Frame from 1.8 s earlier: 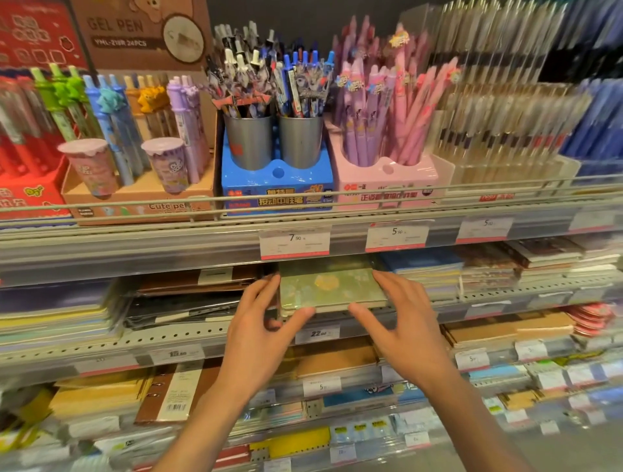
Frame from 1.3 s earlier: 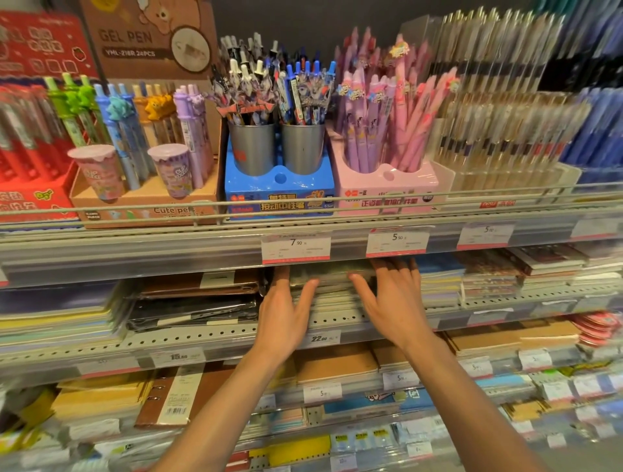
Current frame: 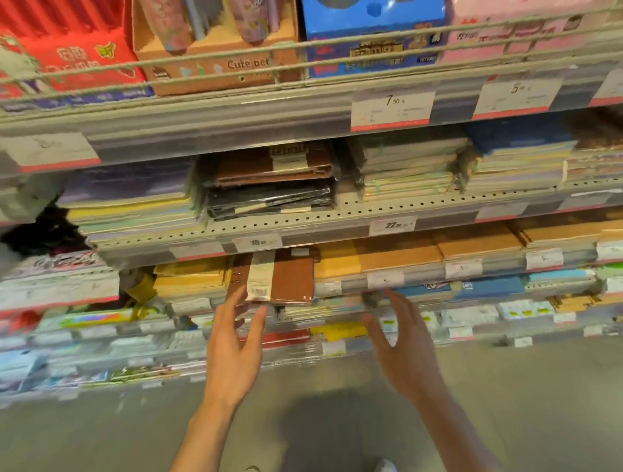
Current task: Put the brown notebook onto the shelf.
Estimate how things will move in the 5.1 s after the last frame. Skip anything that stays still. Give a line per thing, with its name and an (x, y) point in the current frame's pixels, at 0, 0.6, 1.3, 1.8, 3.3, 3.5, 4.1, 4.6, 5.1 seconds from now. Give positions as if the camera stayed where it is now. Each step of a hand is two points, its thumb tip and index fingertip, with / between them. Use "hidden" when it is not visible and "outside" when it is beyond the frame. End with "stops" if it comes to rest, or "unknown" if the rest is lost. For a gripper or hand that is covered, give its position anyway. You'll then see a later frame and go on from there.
brown ring-binder notebook: (273, 276) (273, 276) (270, 278) (278, 295) (304, 316) (289, 287) (252, 219) (242, 202) (251, 172)
left hand: (262, 309)/(247, 283) (164, 291)/(171, 273) (231, 287)/(228, 273) (246, 286)/(235, 266) (260, 331)/(245, 293) (239, 302)/(222, 262) (199, 224)/(185, 187) (220, 251)/(197, 193) (224, 190)/(197, 157)
right hand: (369, 317)/(384, 287) (266, 304)/(300, 281) (301, 276)/(318, 266) (311, 306)/(321, 290) (348, 305)/(356, 294) (338, 273)/(348, 262) (296, 177)/(301, 184) (296, 186)/(335, 162) (288, 182)/(315, 147)

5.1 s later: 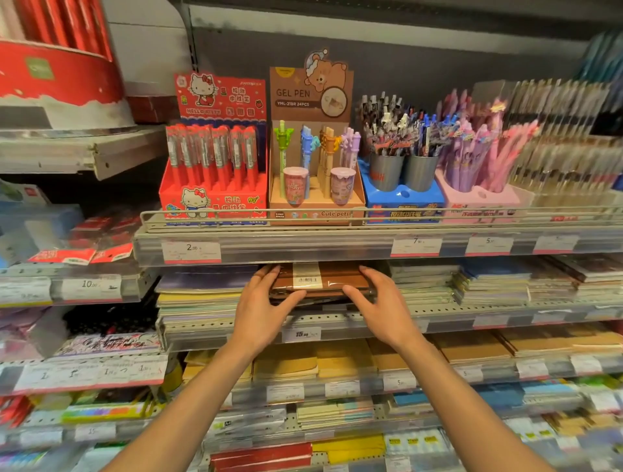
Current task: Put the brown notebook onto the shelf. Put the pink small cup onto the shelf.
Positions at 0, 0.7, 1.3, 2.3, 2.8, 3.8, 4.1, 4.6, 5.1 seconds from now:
small lilac-pink cup: (342, 185) (342, 185) (342, 185) (342, 185) (340, 184) (331, 220) (278, 302) (108, 403) outside
left hand: (301, 289)/(277, 264) (294, 281)/(283, 273) (268, 309)/(262, 276) (269, 246)/(260, 214) (265, 236)/(265, 208) (275, 257)/(267, 227) (278, 322)/(270, 300) (74, 430)/(74, 414) outside
right hand: (347, 287)/(362, 264) (345, 281)/(354, 268) (321, 319)/(352, 291) (360, 236)/(370, 210) (327, 188)/(347, 171) (330, 215)/(338, 208) (282, 301)/(288, 293) (101, 402)/(119, 398) outside

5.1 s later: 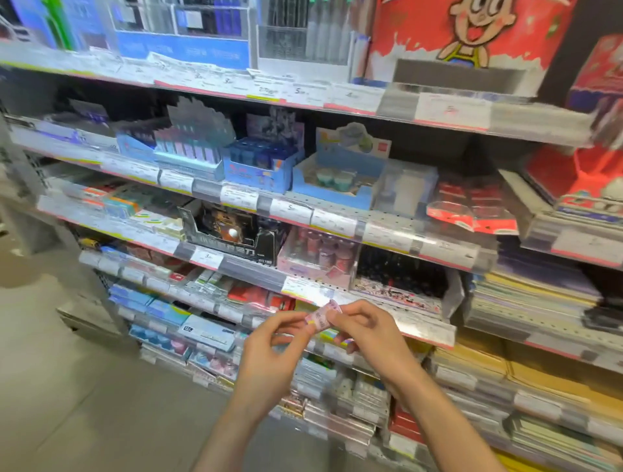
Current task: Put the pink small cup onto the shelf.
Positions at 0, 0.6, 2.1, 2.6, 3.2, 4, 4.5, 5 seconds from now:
small lilac-pink cup: (323, 315) (277, 266) hidden hidden hidden hidden hidden hidden
left hand: (311, 329)/(311, 320) (264, 268)/(265, 263) (254, 261)/(269, 232) (254, 260)/(269, 230) (243, 257)/(252, 237) (328, 366)/(334, 348) (572, 375)/(564, 338) outside
right hand: (328, 313)/(334, 318) (280, 263)/(285, 268) (286, 257)/(293, 247) (276, 257)/(293, 244) (260, 265)/(290, 254) (365, 410)/(386, 396) outside outside

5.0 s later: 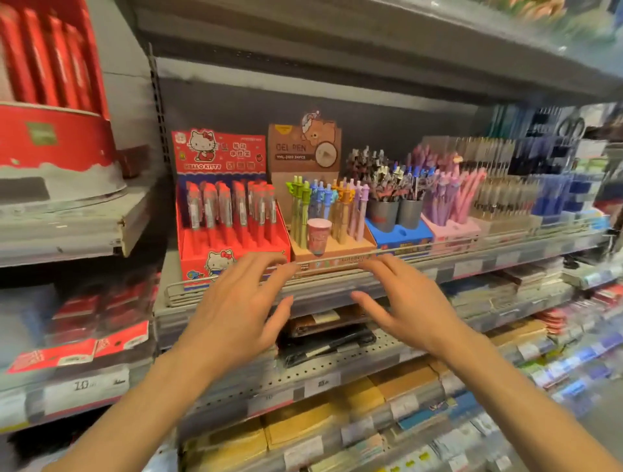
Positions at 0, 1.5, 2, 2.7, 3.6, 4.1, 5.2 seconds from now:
small pink cup: (318, 236) (315, 303) outside outside outside outside hidden
left hand: (289, 297)/(290, 265) (244, 366)/(229, 328) outside outside outside outside outside
right hand: (354, 291)/(358, 263) (319, 300)/(317, 286) outside/(173, 469) outside outside outside outside

